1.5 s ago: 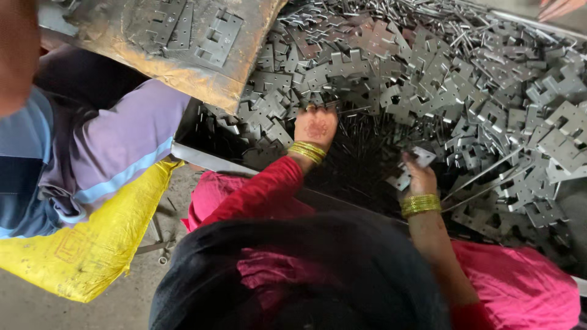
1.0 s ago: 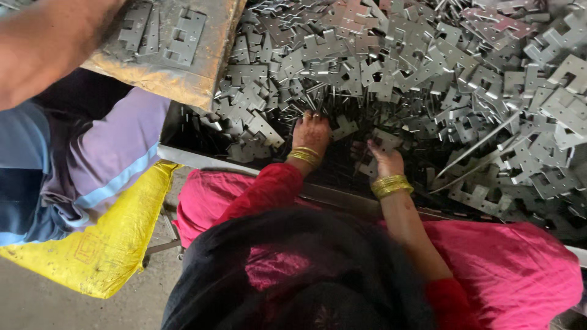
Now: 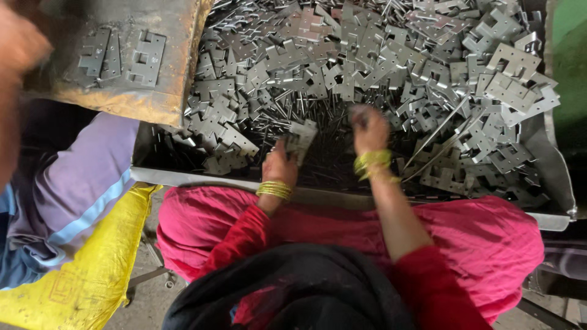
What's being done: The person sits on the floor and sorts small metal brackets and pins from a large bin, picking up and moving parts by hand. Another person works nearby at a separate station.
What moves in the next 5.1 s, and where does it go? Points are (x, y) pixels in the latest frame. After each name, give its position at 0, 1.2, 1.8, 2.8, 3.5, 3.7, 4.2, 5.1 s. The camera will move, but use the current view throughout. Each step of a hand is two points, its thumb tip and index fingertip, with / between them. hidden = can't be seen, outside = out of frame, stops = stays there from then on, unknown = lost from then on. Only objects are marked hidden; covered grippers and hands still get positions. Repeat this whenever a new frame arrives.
notched steel hinge bracket: (301, 140) (95, 52) (135, 62) (135, 62) (135, 62) (135, 62) hidden hidden
notched steel hinge bracket: hidden hidden (284, 111) (350, 146) (326, 152) (323, 146) (294, 142) (233, 126)
left hand: (298, 155)/(287, 138) (130, 30)/(104, 18) (200, 152)/(199, 135) (239, 134)/(236, 121) (287, 133)/(283, 122) (312, 163)/(300, 152) (294, 150)/(289, 140) (228, 139)/(217, 124)
right hand: (353, 118)/(352, 110) (358, 145)/(359, 139) (289, 116)/(289, 115) (356, 132)/(352, 134) (325, 144)/(319, 146) (330, 138)/(323, 143) (383, 138)/(396, 140) (341, 100)/(349, 107)

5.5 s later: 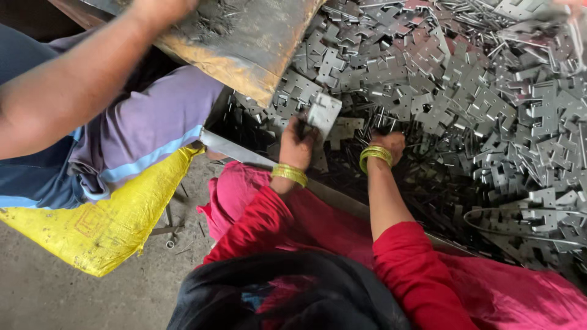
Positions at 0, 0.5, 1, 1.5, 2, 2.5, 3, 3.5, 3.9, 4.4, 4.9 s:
long bent metal rod: (518, 223) (518, 223) (518, 223) (518, 223) (518, 223) (518, 223) (545, 223) (557, 175) (585, 152) outside outside
notched steel hinge bracket: (322, 115) (259, 4) outside hidden hidden hidden hidden hidden hidden hidden hidden
notched steel hinge bracket: hidden (405, 136) (434, 184) (398, 169) (307, 19) (297, 14) hidden hidden hidden hidden hidden
left hand: (314, 130)/(310, 113) (283, 43)/(266, 14) (361, 117)/(358, 113) (378, 170)/(369, 160) (295, 42)/(285, 21) (513, 212)/(513, 209) (486, 216)/(504, 204) (492, 191)/(531, 152) (509, 161)/(555, 127) (561, 209)/(545, 194) (577, 160)/(577, 152)
right hand: (373, 127)/(384, 141) (387, 131)/(396, 140) (434, 171)/(430, 169) (412, 157)/(395, 156) (417, 177)/(411, 169) outside outside outside outside outside outside

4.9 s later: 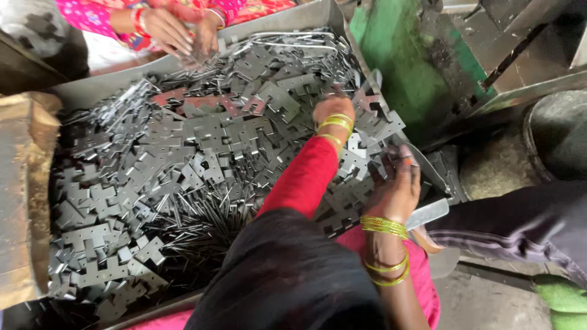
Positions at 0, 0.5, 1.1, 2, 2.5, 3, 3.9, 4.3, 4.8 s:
long bent metal rod: (360, 99) (376, 106) (294, 176) (199, 226) (209, 256) (219, 285) stops
notched steel hinge bracket: hidden hidden hidden hidden hidden hidden (160, 213) (181, 232) (173, 231)
left hand: (345, 108)/(344, 100) (336, 132)/(339, 110) (257, 179)/(278, 157) (197, 214)/(204, 189) (293, 216)/(288, 193) (102, 312)/(88, 297) (188, 212)/(192, 203) (179, 255)/(182, 244) (139, 248)/(135, 240)
right hand: (407, 160)/(405, 149) (429, 170)/(417, 157) (450, 173)/(436, 155) (409, 151)/(396, 145) (365, 176)/(361, 173) (137, 245)/(134, 234) (204, 200)/(199, 190) (194, 211)/(206, 199) (206, 223)/(211, 214)

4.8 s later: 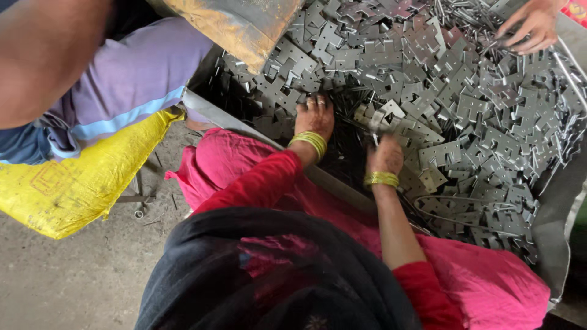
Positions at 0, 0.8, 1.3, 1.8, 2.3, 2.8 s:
notched steel hinge bracket: (377, 128) (354, 149) (324, 118) (283, 66) (232, 4) (232, 4)
notched steel hinge bracket: hidden hidden hidden (360, 111) (380, 117) (378, 98)
left hand: (325, 110)/(326, 102) (337, 143)/(333, 132) (316, 118)/(311, 107) outside (327, 110)/(327, 105) (312, 119)/(319, 111)
right hand: (370, 143)/(381, 141) (368, 136)/(353, 142) (373, 128)/(377, 124) (365, 121)/(370, 110) (372, 115)/(372, 114) (367, 117)/(376, 111)

